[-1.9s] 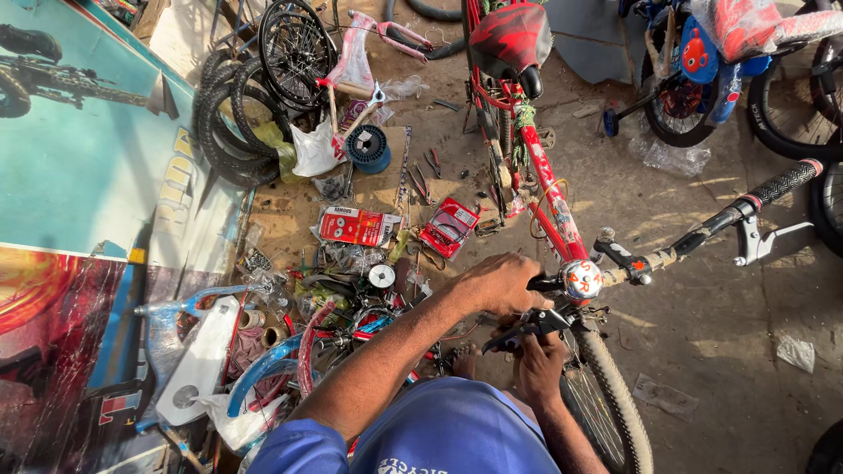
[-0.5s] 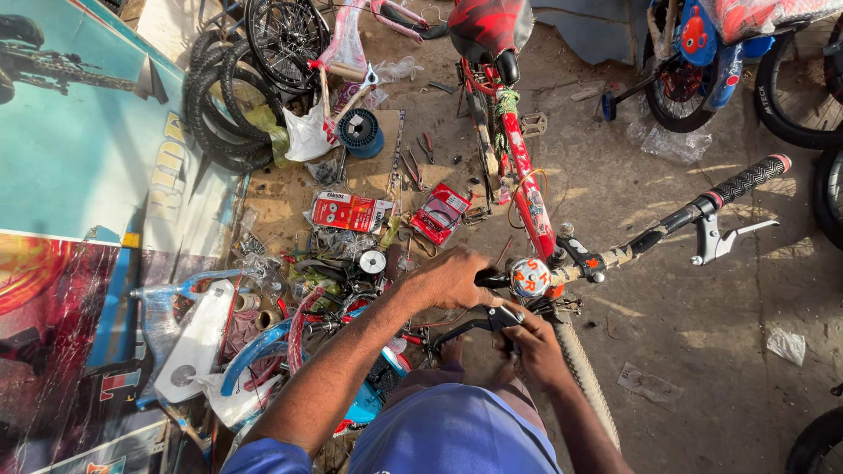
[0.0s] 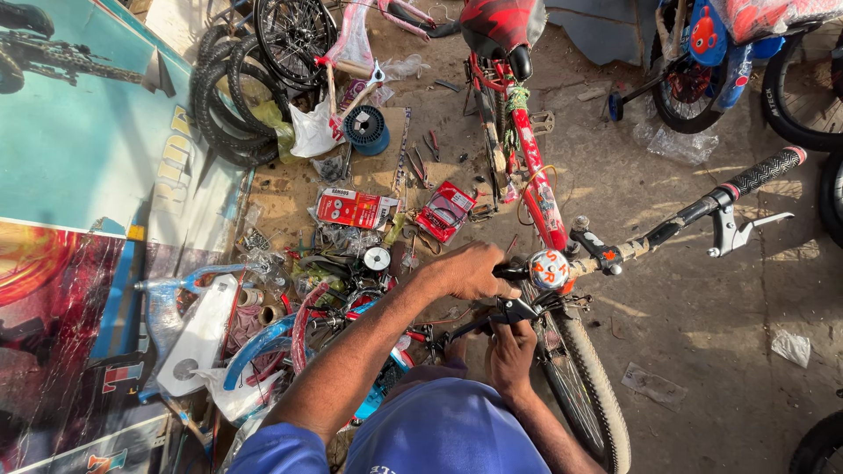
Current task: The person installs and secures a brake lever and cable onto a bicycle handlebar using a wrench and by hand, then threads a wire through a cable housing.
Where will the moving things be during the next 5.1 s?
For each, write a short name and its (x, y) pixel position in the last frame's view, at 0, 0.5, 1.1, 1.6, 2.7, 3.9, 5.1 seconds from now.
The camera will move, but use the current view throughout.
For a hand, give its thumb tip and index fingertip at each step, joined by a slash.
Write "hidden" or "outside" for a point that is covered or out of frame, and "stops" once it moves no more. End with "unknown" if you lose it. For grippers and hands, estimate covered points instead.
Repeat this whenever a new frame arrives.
red bicycle: (551, 224) (547, 215) (549, 222) (541, 212) (544, 217) (546, 219) (565, 233)
black brake lever: (511, 312) (526, 304) (529, 313) (526, 300) (518, 311) (528, 300) (514, 305)
small silver wrench: hidden hidden hidden (482, 314) (501, 309) hidden hidden
left hand: (514, 299)/(494, 282) (525, 292)/(523, 264) (531, 295)/(529, 267) (532, 292)/(518, 271) (517, 295)/(519, 266) (531, 288)/(507, 269) (518, 289)/(503, 266)
right hand: (499, 318)/(488, 316) (528, 311)/(527, 298) (517, 197)/(506, 192) (489, 305)/(474, 317) (505, 294)/(493, 289) (548, 293)/(529, 283) (517, 303)/(512, 284)

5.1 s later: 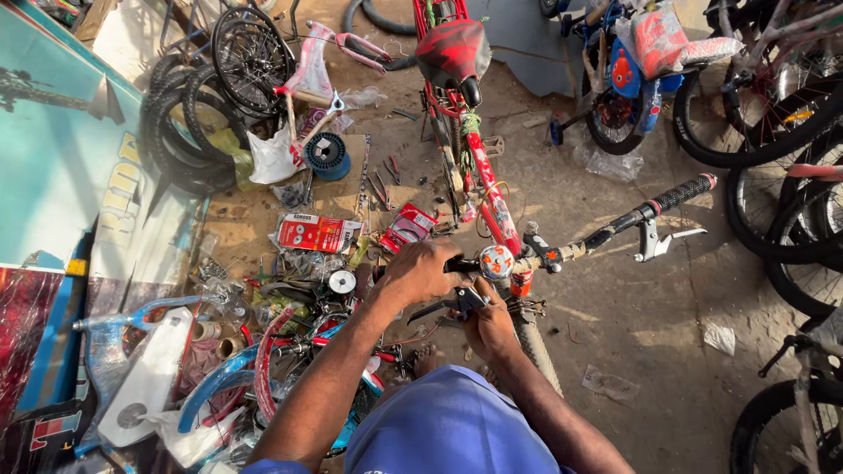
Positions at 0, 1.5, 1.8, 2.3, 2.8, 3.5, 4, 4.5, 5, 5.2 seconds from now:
black brake lever: (466, 300) (488, 300) (490, 305) (475, 295) (475, 300) (475, 298) (472, 301) (472, 305) (469, 306) (475, 302)
left hand: (468, 283)/(454, 263) (485, 281)/(467, 267) (486, 282)/(468, 268) (452, 260)/(456, 254) (476, 289)/(463, 265) stops
right hand: (469, 300)/(464, 283) (473, 308)/(467, 299) (498, 314)/(476, 297) (471, 304)/(465, 306) (453, 306)/(450, 298) (468, 292)/(457, 284) (450, 308)/(449, 291) (465, 319)/(457, 291) (451, 303)/(451, 294) (463, 314)/(457, 298)

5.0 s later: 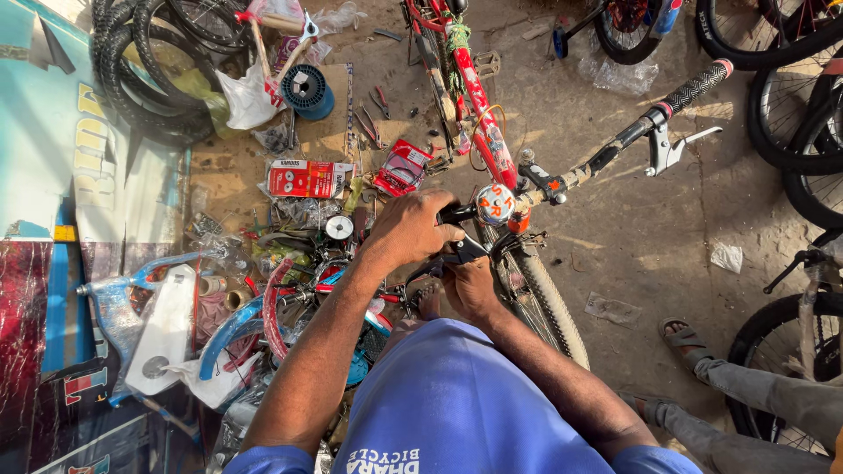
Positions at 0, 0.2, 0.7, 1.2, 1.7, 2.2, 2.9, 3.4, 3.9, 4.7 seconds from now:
red bicycle: (503, 165) (501, 154) (499, 155) (496, 153) (493, 161) (485, 162) (485, 160) (486, 165) (482, 166) (496, 156)
black brake lever: (465, 250) (472, 246) (473, 247) (473, 245) (466, 244) (467, 246) (462, 246) (467, 250) (464, 247) (488, 252)
left hand: (463, 233)/(450, 202) (468, 230)/(452, 207) (469, 230)/(451, 211) (469, 229)/(452, 211) (463, 211)/(443, 210) (460, 239)/(442, 215) (457, 240)/(444, 204) (458, 237)/(441, 220) (457, 236)/(438, 222) (480, 259)/(468, 239)
right hand: (446, 248)/(445, 238) (459, 259)/(452, 242) (460, 248)/(450, 236) (477, 242)/(468, 234) (461, 261)/(456, 257) (460, 257)/(454, 250) (453, 261)/(447, 258) (457, 259)/(451, 252) (491, 232)/(479, 233) (445, 267)/(432, 263)

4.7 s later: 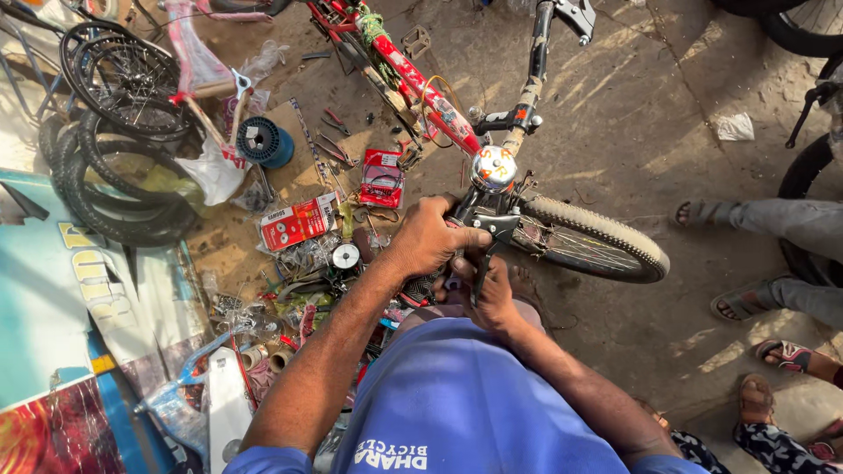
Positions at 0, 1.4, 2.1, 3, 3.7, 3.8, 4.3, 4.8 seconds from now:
red bicycle: (461, 134) (477, 126) (483, 134) (488, 138) (480, 139) stops
black brake lever: (493, 229) (481, 229) (486, 238) (462, 226) (455, 229) stops
left hand: (485, 240)/(468, 225) (451, 243)/(436, 215) (470, 227)/(448, 215) (440, 232)/(445, 189) (431, 236)/(437, 203) (430, 235)/(437, 204) (433, 236)/(441, 198) (425, 232)/(435, 197)
right hand: (457, 259)/(445, 260) (400, 225)/(402, 225) (480, 269)/(474, 262) (451, 260)/(443, 258) (436, 248)/(430, 243) (426, 243)/(422, 237) (424, 249)/(418, 243) (438, 253)/(427, 247)

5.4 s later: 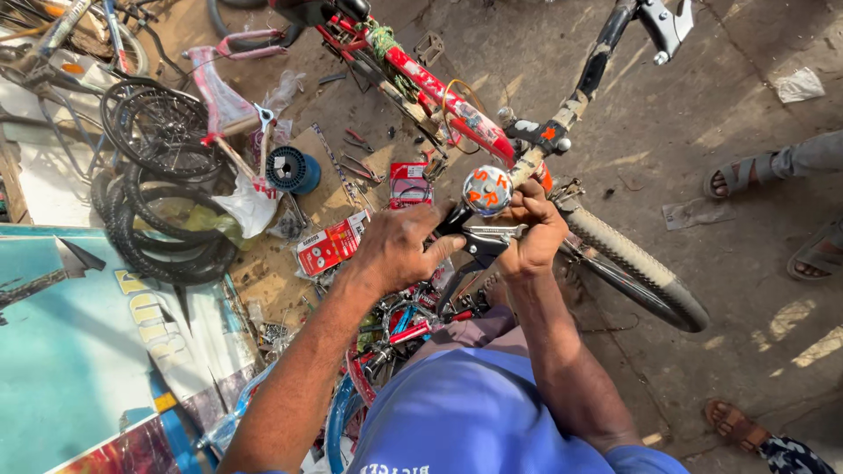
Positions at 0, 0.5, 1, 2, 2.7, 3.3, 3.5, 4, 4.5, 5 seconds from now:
red bicycle: (495, 142) (501, 142) (492, 145) (507, 122) (502, 124) (502, 116) (505, 115) (501, 136) (506, 142) (497, 127)
black brake lever: (483, 246) (483, 254) (472, 257) (495, 246) (488, 245) (488, 231) (480, 229) (477, 239) (463, 243) (458, 236)
left hand: (461, 245)/(455, 202) (467, 256)/(455, 212) (449, 250)/(446, 205) (481, 239)/(466, 197) (477, 243)/(463, 201) (470, 227)/(455, 197) (459, 214)/(443, 201) (454, 229)/(444, 194) (417, 209)/(428, 190) (442, 226)/(424, 199)
right hand: (529, 201)/(522, 183) (385, 143)/(368, 159) (479, 258)/(467, 261) (493, 118)/(472, 111) (403, 193)/(395, 213) (449, 256)/(458, 286) (486, 247)/(475, 269) (473, 215)/(471, 229) (455, 240)/(443, 237) (452, 241)/(441, 236)

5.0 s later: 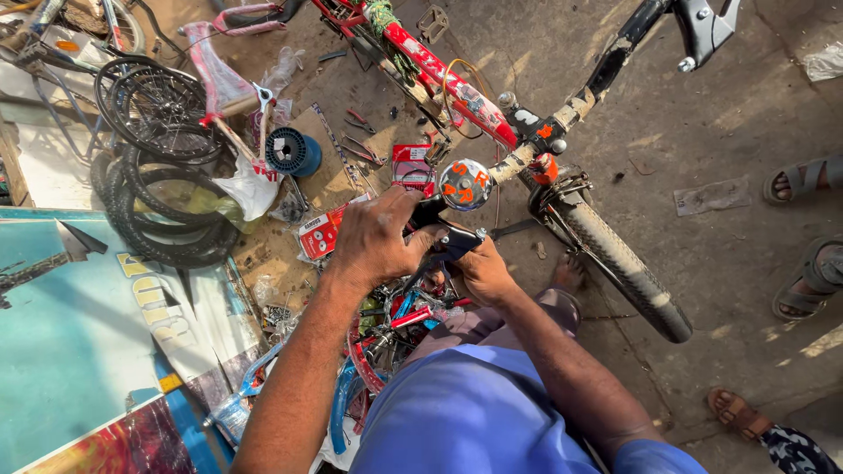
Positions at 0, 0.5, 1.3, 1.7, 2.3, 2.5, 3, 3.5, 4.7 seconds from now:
red bicycle: (501, 130) (500, 140) (505, 138) (503, 145) (498, 139) (501, 132) (497, 148) (500, 143) (492, 149)
right hand: (449, 246)/(437, 239) (460, 225)/(450, 225) (436, 253)/(426, 248) (472, 223)/(460, 224) (433, 248)/(428, 249) (446, 241)/(434, 239) (450, 235)/(441, 237) (446, 255)/(441, 252) (466, 233)/(477, 243)

